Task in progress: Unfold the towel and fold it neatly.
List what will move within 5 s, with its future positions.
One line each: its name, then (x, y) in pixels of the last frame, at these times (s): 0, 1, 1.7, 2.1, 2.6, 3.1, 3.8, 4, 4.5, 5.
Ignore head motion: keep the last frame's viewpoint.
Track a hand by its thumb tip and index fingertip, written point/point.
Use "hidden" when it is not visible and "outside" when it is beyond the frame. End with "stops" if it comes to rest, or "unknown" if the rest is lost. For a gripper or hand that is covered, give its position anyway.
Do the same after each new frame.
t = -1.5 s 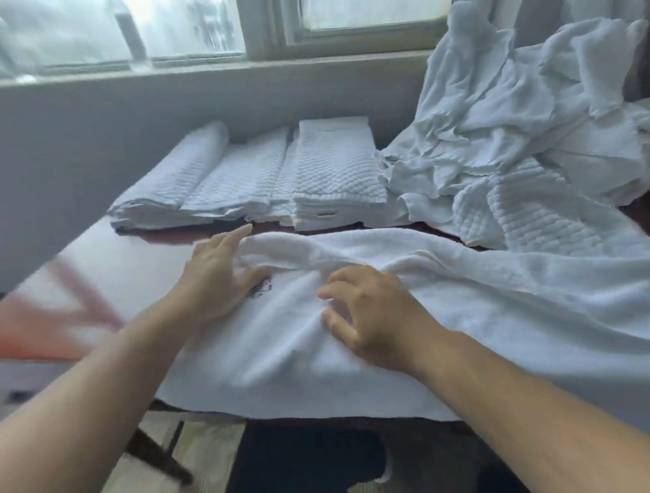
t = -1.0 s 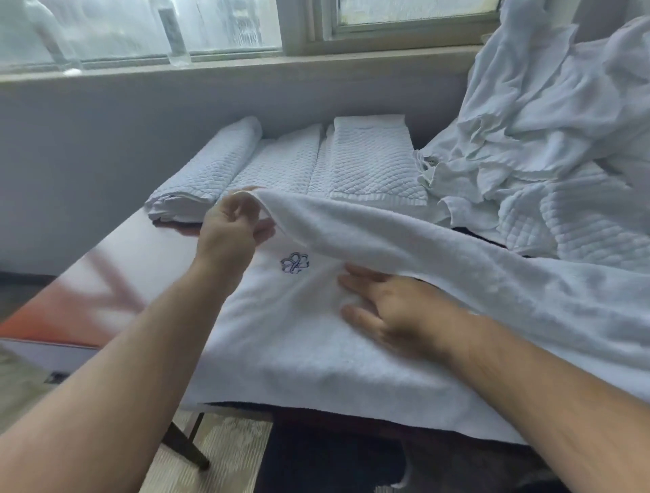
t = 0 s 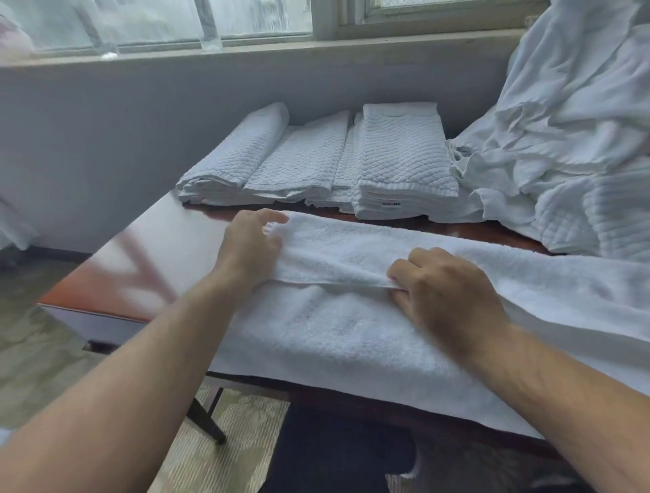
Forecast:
white towel with blue flower logo: (381, 315) (415, 287) (418, 295) (467, 358) (476, 371) (465, 296) (479, 297) (489, 293) (494, 289) (599, 328)
left hand: (273, 234)/(285, 215) (625, 334)/(601, 282) (644, 364)/(634, 292) (590, 303)/(567, 266) (635, 313)/outside outside outside outside outside outside
right hand: (400, 282)/(405, 286) outside outside outside outside outside outside outside outside outside

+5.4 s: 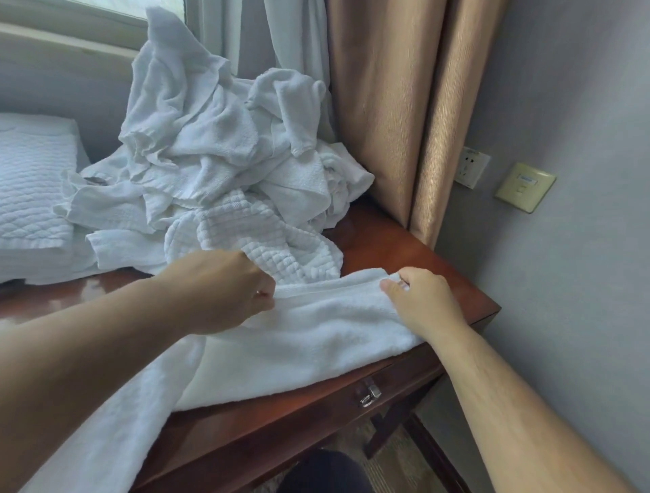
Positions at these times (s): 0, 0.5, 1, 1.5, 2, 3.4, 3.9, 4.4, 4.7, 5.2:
white towel with blue flower logo: (234, 356) (205, 365) (18, 441) outside outside outside outside (50, 374) (76, 352) (80, 359)
left hand: (275, 292)/(261, 300) (253, 258)/(245, 271) outside outside outside outside outside outside outside outside
right hand: (387, 279)/(406, 298) (289, 279)/(305, 298) (39, 452)/(77, 452) outside outside (2, 335)/(34, 352) outside/(37, 314) (96, 335)/(115, 333) (115, 282)/(146, 266) (133, 381)/(141, 378)

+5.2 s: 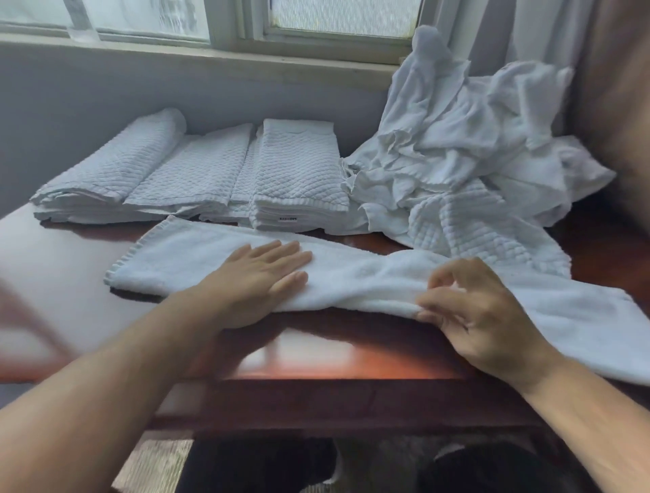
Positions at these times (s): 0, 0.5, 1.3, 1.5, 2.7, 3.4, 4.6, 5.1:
white towel with blue flower logo: (381, 285) (378, 292) (360, 285) (355, 288) (313, 296) (329, 305) (276, 283) (240, 290)
left hand: (305, 273)/(312, 251) (308, 264)/(302, 253) (302, 268)/(304, 260) (280, 271)/(295, 249) (453, 329)/(444, 281) (473, 346)/(455, 287) (208, 213)/(214, 223) (131, 247)/(133, 261)
right hand: (414, 308)/(419, 309) (422, 286)/(436, 253) (369, 338)/(372, 308) (361, 324)/(363, 326) (649, 302)/outside outside (307, 308)/(310, 306) (239, 338)/(243, 325)

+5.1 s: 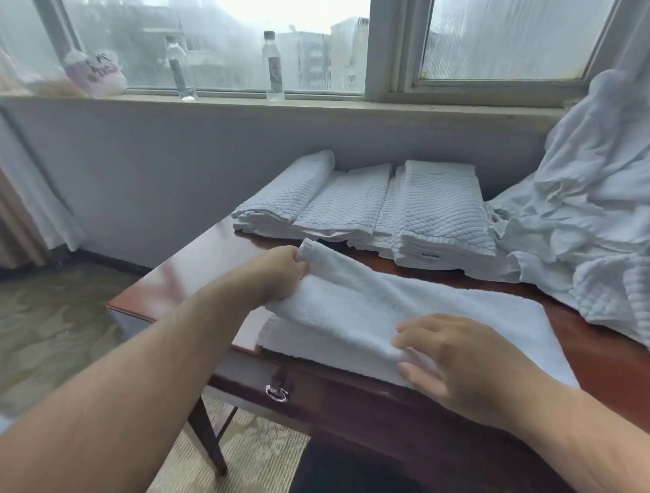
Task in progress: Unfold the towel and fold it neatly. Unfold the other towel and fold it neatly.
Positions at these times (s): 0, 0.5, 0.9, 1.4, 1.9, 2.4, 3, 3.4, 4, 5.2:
white towel with blue flower logo: (391, 315) (387, 328) (405, 335) (415, 343) (429, 327) (427, 258) (442, 298) (390, 242) (359, 172) (353, 200)
left hand: (306, 261)/(303, 272) (287, 273)/(277, 258) (373, 307)/(361, 274) (374, 316)/(358, 278) (417, 348)/(421, 309) (429, 313)/(427, 285) (414, 256)/(444, 267) (352, 203)/(375, 215) (330, 157)/(335, 165) (351, 203)/(331, 189)
right hand: (397, 359)/(392, 348) (417, 338)/(408, 337) (464, 299)/(460, 312) (535, 316)/(528, 317) (552, 279)/(553, 274) (525, 218)/(516, 229) (548, 167)/(454, 203) (412, 174)/(403, 171) (378, 113)/(369, 120) (363, 181)/(366, 189)

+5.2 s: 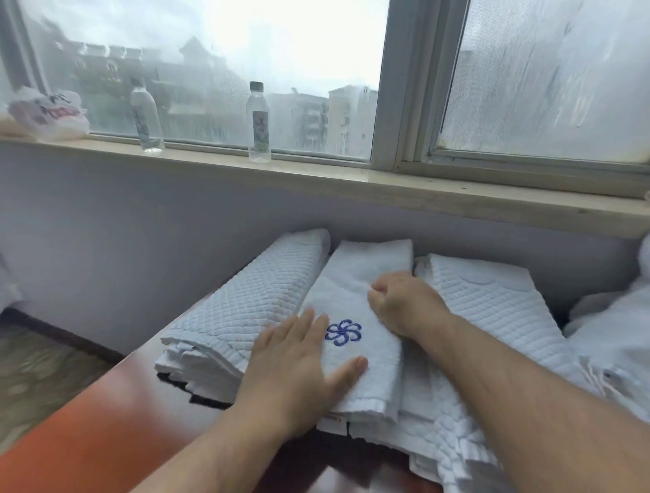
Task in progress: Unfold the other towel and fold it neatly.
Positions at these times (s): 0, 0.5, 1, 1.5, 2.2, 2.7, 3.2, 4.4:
white towel with blue flower logo: (355, 310) (341, 276) stops
left hand: (360, 357)/(325, 307) (460, 424)/(438, 360) outside outside outside unknown
right hand: (374, 291)/(376, 300) (582, 412)/(589, 424) outside outside outside unknown

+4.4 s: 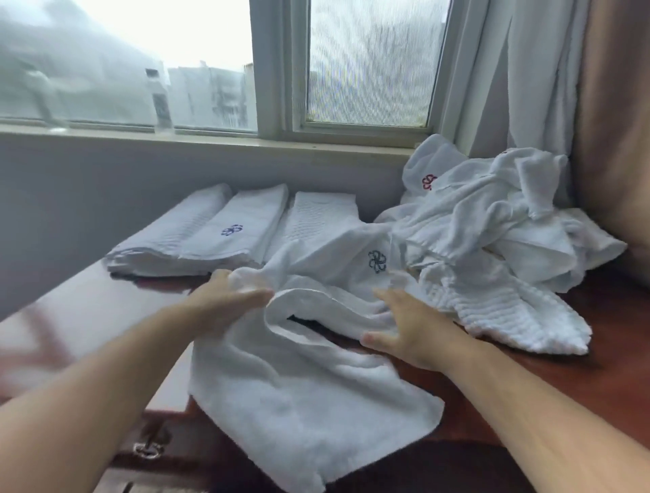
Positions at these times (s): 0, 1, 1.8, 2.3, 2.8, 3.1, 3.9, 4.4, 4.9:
white towel with dark flower logo: (315, 335) (323, 339) (288, 365) (304, 378) (293, 382) (275, 376) (272, 344) (294, 346) (302, 361)
left hand: (280, 291)/(252, 280) (284, 346)/(283, 304) (227, 349)/(203, 328) (204, 328)/(201, 311) (211, 320)/(202, 314) (213, 317)/(205, 295) (370, 369)/(362, 328) (414, 370)/(402, 329) (421, 362)/(399, 354)
right hand: (360, 340)/(369, 295) (345, 348)/(348, 326) (295, 350)/(304, 321) (334, 338)/(334, 329) (307, 346)/(307, 317) (276, 345)/(286, 326) (502, 311)/(491, 322) (567, 400)/(566, 402) (498, 307)/(507, 330)

